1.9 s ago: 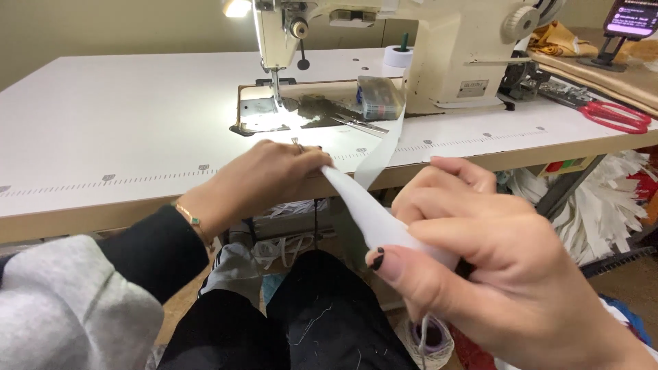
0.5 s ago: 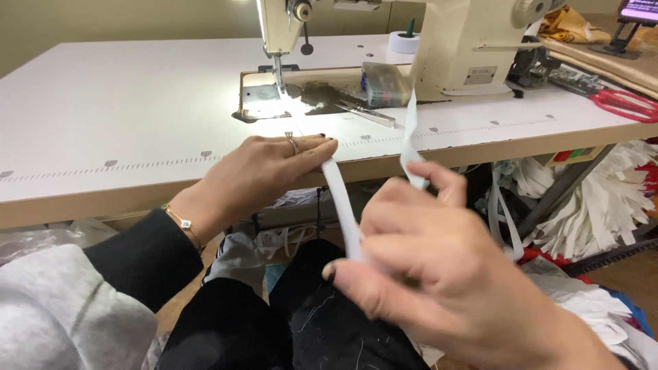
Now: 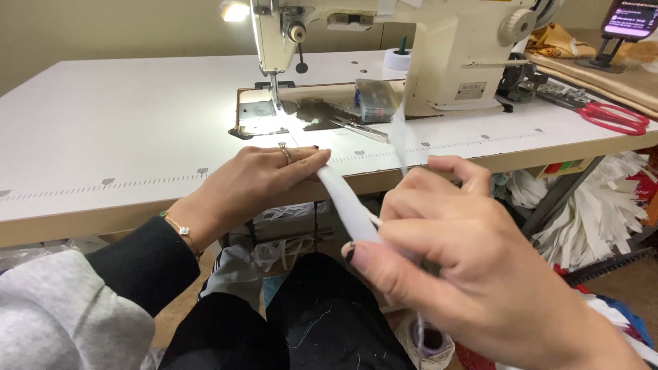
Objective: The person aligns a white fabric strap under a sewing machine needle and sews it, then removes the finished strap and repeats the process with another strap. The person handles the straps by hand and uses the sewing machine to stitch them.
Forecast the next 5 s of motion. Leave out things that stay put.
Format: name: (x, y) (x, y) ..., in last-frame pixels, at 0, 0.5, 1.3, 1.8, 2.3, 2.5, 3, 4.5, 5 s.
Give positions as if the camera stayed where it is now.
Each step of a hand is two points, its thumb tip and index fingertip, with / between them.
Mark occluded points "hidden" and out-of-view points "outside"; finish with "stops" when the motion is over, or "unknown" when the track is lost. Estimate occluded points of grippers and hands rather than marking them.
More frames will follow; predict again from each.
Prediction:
white fabric strap: (353, 212) (346, 231) (345, 245) (349, 241) (364, 249) (360, 237) (344, 255) (345, 249) (349, 251)
thin white cord: (375, 220) (372, 243) (366, 283) hidden hidden hidden hidden hidden hidden
left hand: (295, 177)/(329, 152) (308, 172)/(326, 162) (292, 178)/(330, 161) (296, 180)/(329, 166) (302, 177)/(334, 161) (312, 166)/(329, 162) (290, 184)/(336, 159) (297, 178)/(332, 164) (286, 173)/(331, 161)
right hand: (357, 259)/(407, 299) (342, 297)/(413, 322) (342, 319)/(412, 345) (340, 321)/(412, 340) (357, 322)/(430, 335) (360, 312)/(440, 331) (335, 334)/(419, 349) (338, 329)/(419, 346) (336, 329)/(428, 340)

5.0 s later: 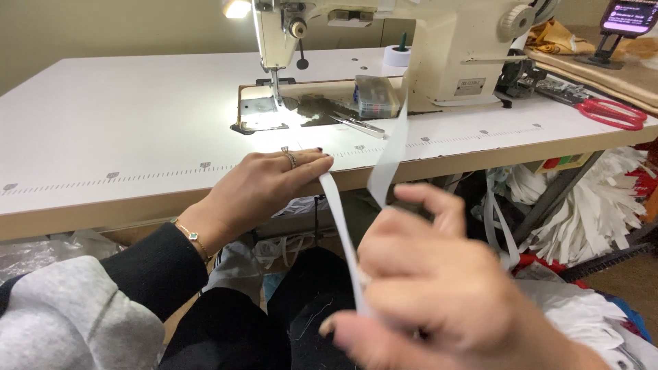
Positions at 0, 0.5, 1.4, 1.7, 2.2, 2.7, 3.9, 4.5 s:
white fabric strap: (347, 245) (348, 236) (362, 232) (366, 237) (347, 259) (336, 265) (358, 238) (352, 257)
left hand: (286, 171)/(329, 159) (296, 168)/(320, 154) (299, 162)/(322, 161) (290, 178)/(327, 154) (290, 177)/(328, 164) (280, 181)/(328, 163) (287, 166)/(320, 154) (284, 181)/(331, 168)
right hand: (333, 314)/(420, 324) (343, 310)/(426, 320) (362, 301)/(406, 323) (366, 308)/(430, 335) (328, 350)/(407, 346) (324, 353)/(401, 354) (358, 308)/(423, 325) (333, 347)/(415, 362)

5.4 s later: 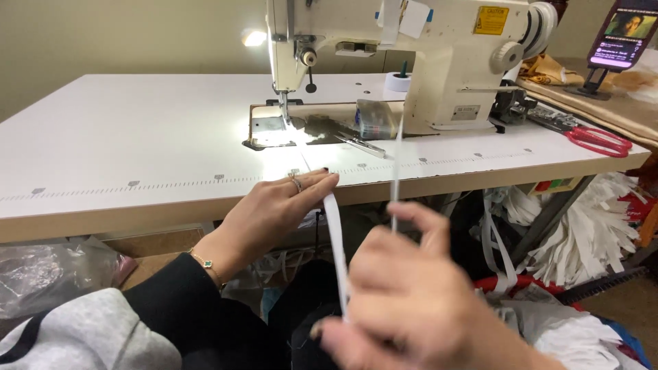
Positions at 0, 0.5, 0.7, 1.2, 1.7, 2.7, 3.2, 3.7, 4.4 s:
white fabric strap: (338, 257) (339, 264) (352, 249) (339, 232) (346, 245) (345, 259) (341, 259) (342, 267) (342, 273)
left hand: (286, 198)/(335, 179) (290, 197)/(339, 180) (303, 195)/(332, 184) (302, 158)/(318, 164) (305, 192)/(329, 169) (304, 192)/(339, 189) (289, 193)/(334, 180) (291, 196)/(338, 183) (290, 195)/(341, 181)
right hand: (324, 320)/(384, 336) (352, 309)/(389, 331) (339, 304)/(409, 320) (344, 278)/(397, 312) (355, 282)/(382, 334) (333, 311)/(387, 331) (326, 321)/(395, 336) (328, 331)/(392, 347) (318, 345)/(390, 351)

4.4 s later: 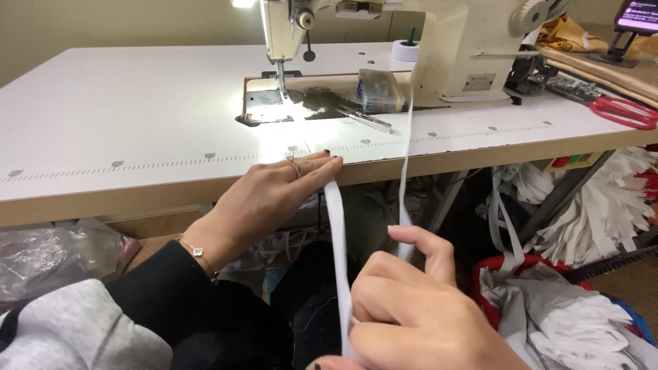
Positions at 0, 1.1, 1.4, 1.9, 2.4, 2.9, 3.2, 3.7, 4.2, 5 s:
white fabric strap: (340, 262) (367, 222) (331, 238) (325, 217) (376, 268) (387, 181) (356, 180) (363, 182) (360, 192) (411, 205)
thin white cord: hidden hidden hidden hidden (410, 307) (433, 264) (411, 262) (400, 254) (399, 266) (443, 244)
left hand: (284, 176)/(340, 159) (314, 173)/(334, 160) (298, 180)/(325, 150) (284, 203)/(306, 194) (309, 167)/(334, 150) (314, 132)/(316, 138) (313, 131)/(322, 127) (337, 161)/(343, 154) (346, 236)/(333, 192) (450, 251)/(456, 263)
right hand: (311, 348)/(393, 357) (364, 274)/(372, 304) (338, 293)/(354, 303) (329, 250)/(320, 246) (410, 356)/(469, 365) (447, 201)/(445, 246) (368, 196)/(391, 240) (359, 196)/(369, 240) (355, 213)/(357, 224) (472, 268)/(463, 270)

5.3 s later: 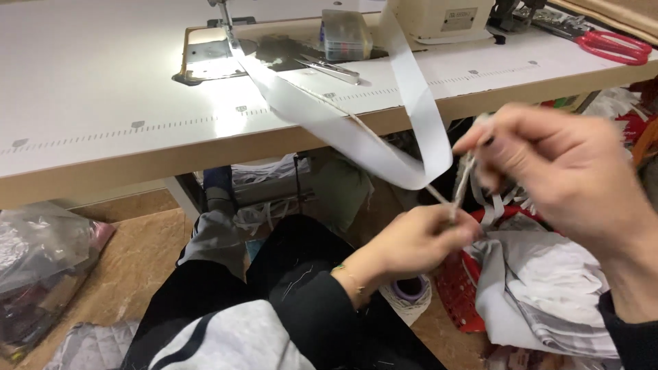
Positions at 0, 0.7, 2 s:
white fabric strap: (386, 162) (273, 83) (318, 189)
thin white cord: (458, 195) (383, 231) (457, 203)
left hand: (470, 227)/(473, 220) (394, 128)/(404, 101) (483, 225)/(493, 260)
right hand: (486, 142)/(465, 148) (473, 248)/(465, 274) (532, 157)/(491, 153)

